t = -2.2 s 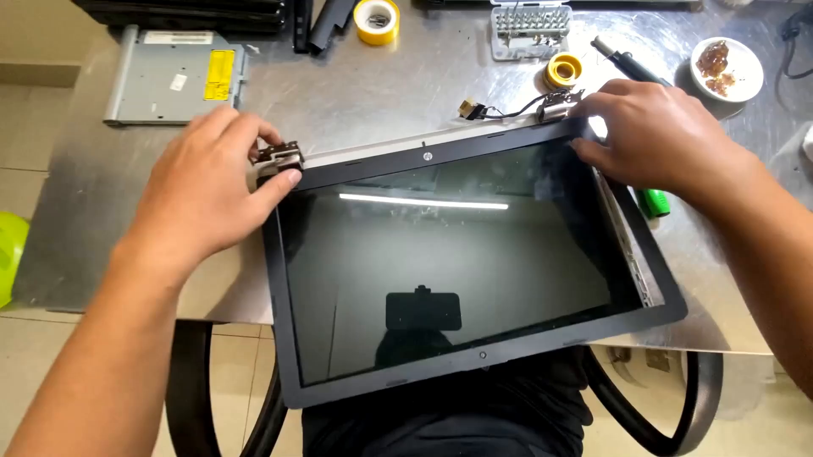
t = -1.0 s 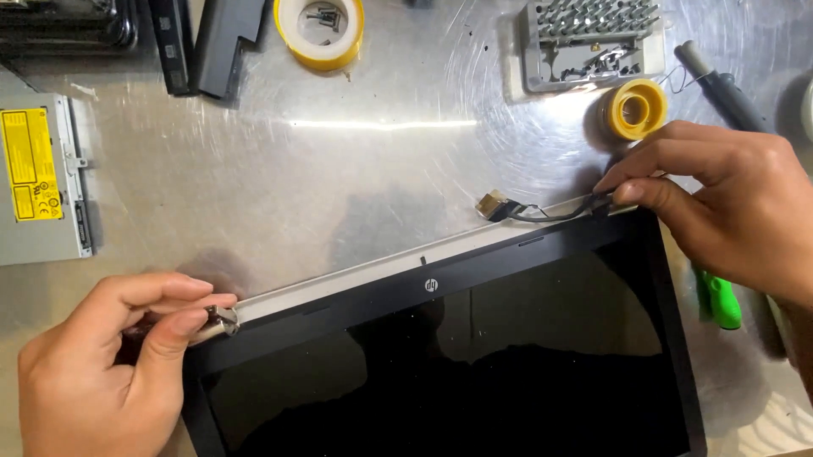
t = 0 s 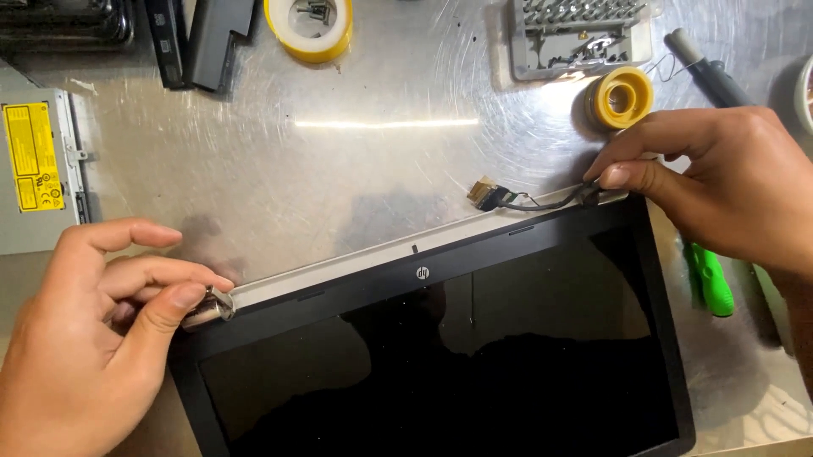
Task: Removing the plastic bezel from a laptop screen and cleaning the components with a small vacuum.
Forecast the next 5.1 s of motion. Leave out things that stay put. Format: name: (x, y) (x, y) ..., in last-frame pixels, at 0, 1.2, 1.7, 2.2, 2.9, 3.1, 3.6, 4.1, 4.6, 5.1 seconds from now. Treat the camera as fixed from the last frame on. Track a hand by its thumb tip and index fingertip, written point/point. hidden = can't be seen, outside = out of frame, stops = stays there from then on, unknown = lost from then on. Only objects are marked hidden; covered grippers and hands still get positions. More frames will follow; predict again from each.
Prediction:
HP laptop screen assembly with black bezel: (442, 368) (448, 390) (447, 381) (452, 388) (461, 405) (468, 407) (470, 406) (475, 406) (464, 404) (458, 411)
left hand: (192, 273)/(162, 250) (228, 425)/(172, 357) (228, 432)/(163, 365) (206, 435)/(169, 359) (365, 269)/(396, 311) (376, 277)/(401, 328) (396, 285)/(424, 316) (437, 270)/(467, 307) (414, 317)/(371, 284) (420, 321)/(385, 299)
right hand: (604, 172)/(602, 172) (646, 247)/(643, 188) (645, 250)/(644, 177) (655, 246)/(632, 191) (622, 244)/(650, 196) (625, 245)/(665, 224) (632, 235)/(673, 249) (630, 245)/(658, 234) (498, 314)/(523, 241) (484, 309)/(519, 257)

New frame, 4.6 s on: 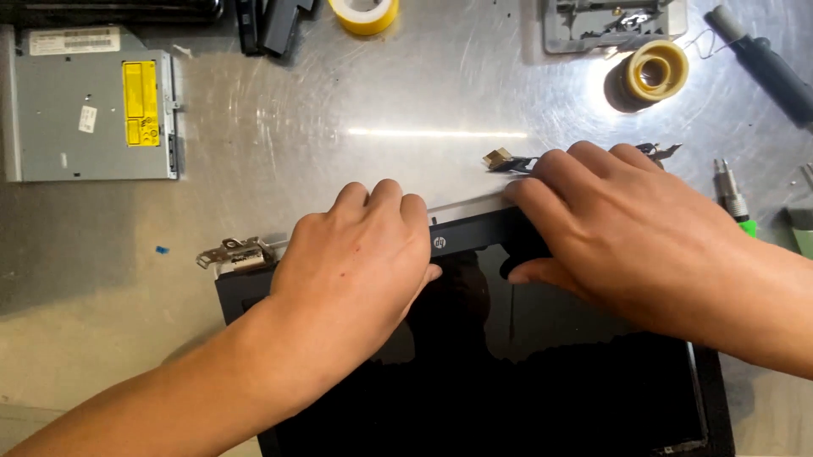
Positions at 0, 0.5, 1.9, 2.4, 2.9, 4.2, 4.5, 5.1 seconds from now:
HP laptop screen assembly with black bezel: (473, 355) (466, 363) (449, 240) (527, 375) outside outside outside (455, 435)
green-handled screwdriver: (742, 218) (742, 218) hidden hidden outside outside outside outside
left hand: (433, 276)/(396, 237) (438, 279)/(407, 252) (226, 148)/(275, 177) (336, 456)/(298, 364) outside outside outside outside
right hand: (513, 277)/(541, 207) (500, 273)/(538, 226) unknown

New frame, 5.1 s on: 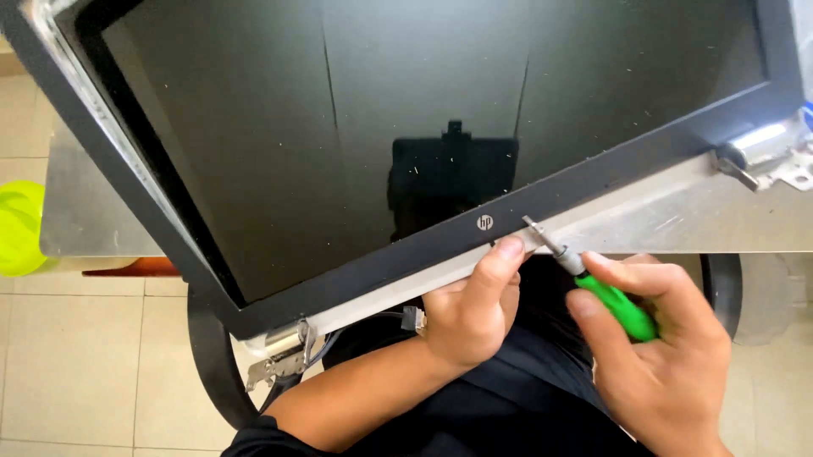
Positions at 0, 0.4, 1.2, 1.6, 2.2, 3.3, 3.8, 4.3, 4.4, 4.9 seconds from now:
HP laptop screen assembly with black bezel: (406, 127) (361, 133) (370, 94) (377, 98) (402, 113) (365, 136) (369, 137) (372, 138) (377, 143) (387, 137)
green-handled screwdriver: (597, 286) (665, 251) (706, 237) (708, 242) (610, 282) (616, 274) (609, 273) (595, 273) (594, 269) (580, 289)
left hand: (514, 244)/(534, 226) (506, 238)/(509, 191) (500, 255)/(495, 203) (503, 254)/(500, 192) (495, 263)/(519, 257) (499, 258)/(503, 240) (498, 258)/(499, 241) (495, 253)/(499, 240) (494, 251)/(503, 245) (503, 247)/(520, 229)
right hand: (580, 295)/(597, 268) (657, 251)/(655, 230) (696, 236)/(701, 218) (700, 240)/(703, 231) (601, 290)/(586, 267) (609, 276)/(606, 262) (615, 279)/(606, 268) (605, 275)/(592, 265) (598, 277)/(595, 262) (572, 294)/(568, 279)

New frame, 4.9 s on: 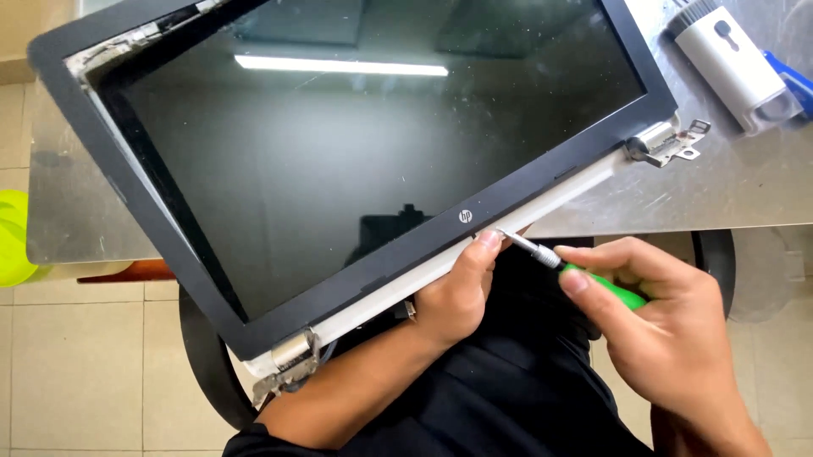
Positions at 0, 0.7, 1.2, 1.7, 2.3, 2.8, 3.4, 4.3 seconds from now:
HP laptop screen assembly with black bezel: (368, 127) (362, 136) (383, 131) (438, 117) (430, 136) (457, 141) (446, 150) (452, 145)
green-handled screwdriver: (574, 272) (571, 271) (565, 268) (569, 261) (555, 277) (563, 272) (523, 296) (493, 298)
left hand: (495, 234)/(511, 214) (505, 240)/(523, 214) (500, 245)/(541, 220) (504, 240)/(524, 239) (490, 253)/(505, 287) (460, 269)/(491, 298) (435, 284)/(441, 318) (433, 279)/(458, 307)
right hand: (567, 277)/(562, 261) (564, 276)/(556, 262) (562, 276)/(554, 261) (577, 266)/(557, 249) (544, 280)/(534, 262) (556, 272)/(546, 256) (523, 304)/(517, 292) (496, 304)/(493, 298)

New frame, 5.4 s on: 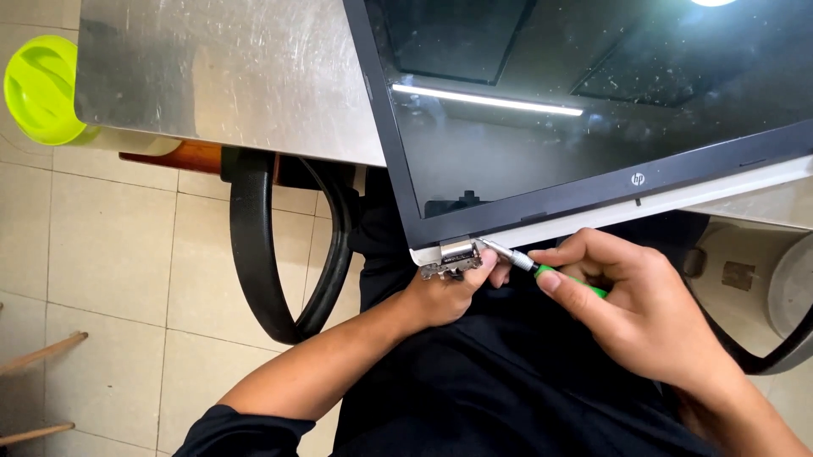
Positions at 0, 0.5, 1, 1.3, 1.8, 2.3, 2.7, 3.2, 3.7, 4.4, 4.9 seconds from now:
HP laptop screen assembly with black bezel: (597, 89) (606, 86) (615, 66) (613, 57) (606, 75) (592, 79) (591, 70) (546, 102) (552, 80) (565, 67) (566, 70)
green-handled screwdriver: (546, 272) (547, 270) (653, 188) (634, 181) (714, 150) (738, 147) (800, 122) outside outside outside outside
left hand: (498, 248)/(496, 282) (496, 252)/(509, 261) (500, 355)/(493, 306) (528, 249)/(484, 214) (513, 237)/(489, 219) (512, 235)/(492, 216) (516, 238)/(492, 215) (439, 164)/(394, 127) (423, 200)/(350, 131) (431, 192)/(365, 136) (405, 196)/(345, 143)
right hand: (544, 277)/(536, 269) (551, 275)/(533, 268) (600, 212)/(654, 172) (610, 207)/(643, 179) (689, 194)/(735, 152) (768, 183)/(781, 150) (751, 184)/(797, 119) outside outside outside outside

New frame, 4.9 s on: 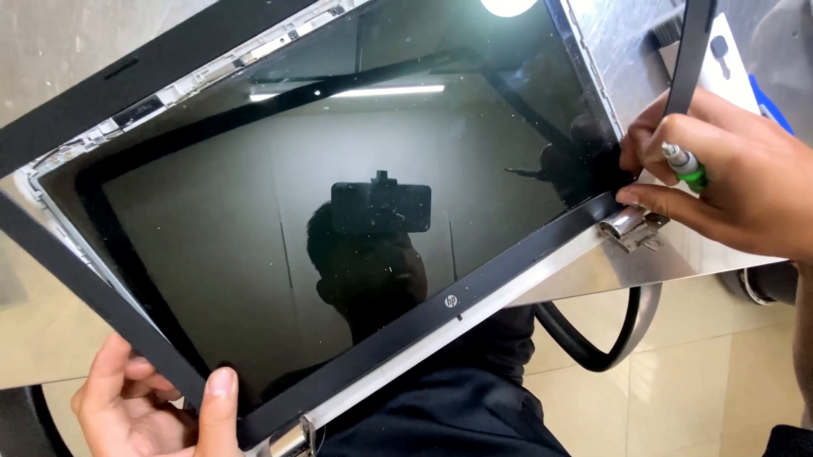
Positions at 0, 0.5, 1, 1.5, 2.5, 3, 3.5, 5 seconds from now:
HP laptop screen assembly with black bezel: (356, 203) (353, 202) (360, 194) (382, 203) (358, 294) (421, 304) (393, 340) (420, 204)
green-handled screwdriver: (689, 170) (690, 169) (681, 167) (684, 158) (694, 132) outside outside (268, 229)
left hand: (225, 367)/(119, 338) (215, 395)/(95, 364) (180, 391)/(74, 360) (208, 85)/outside outside/(82, 315) outside outside (130, 144)/(182, 88)
right hand: (631, 192)/(676, 172) (629, 246)/(672, 187) (611, 237)/(667, 182) (683, 246)/(681, 271) (599, 155)/(667, 166) (356, 15)/outside (348, 8)/outside (282, 257)/(253, 214)

